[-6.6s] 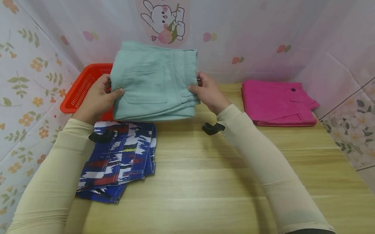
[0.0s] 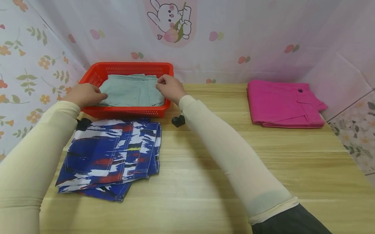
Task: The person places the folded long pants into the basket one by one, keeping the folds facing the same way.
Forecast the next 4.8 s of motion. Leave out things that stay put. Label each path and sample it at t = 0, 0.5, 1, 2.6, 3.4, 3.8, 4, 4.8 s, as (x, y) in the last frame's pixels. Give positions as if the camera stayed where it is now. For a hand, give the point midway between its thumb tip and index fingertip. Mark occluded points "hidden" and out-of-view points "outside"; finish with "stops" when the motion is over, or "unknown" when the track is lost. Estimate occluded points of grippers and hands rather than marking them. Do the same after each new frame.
left hand: (105, 98) (108, 104) (109, 101) (116, 101) (114, 73) (127, 86) (127, 87) (135, 91)
right hand: (159, 84) (161, 85) (170, 90) stops

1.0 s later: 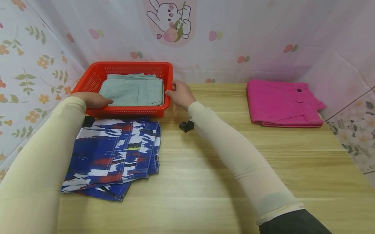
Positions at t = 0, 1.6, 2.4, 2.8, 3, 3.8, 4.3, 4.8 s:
left hand: (108, 100) (116, 100) (113, 72) (127, 85) (127, 86) (134, 91) (148, 88) (161, 93)

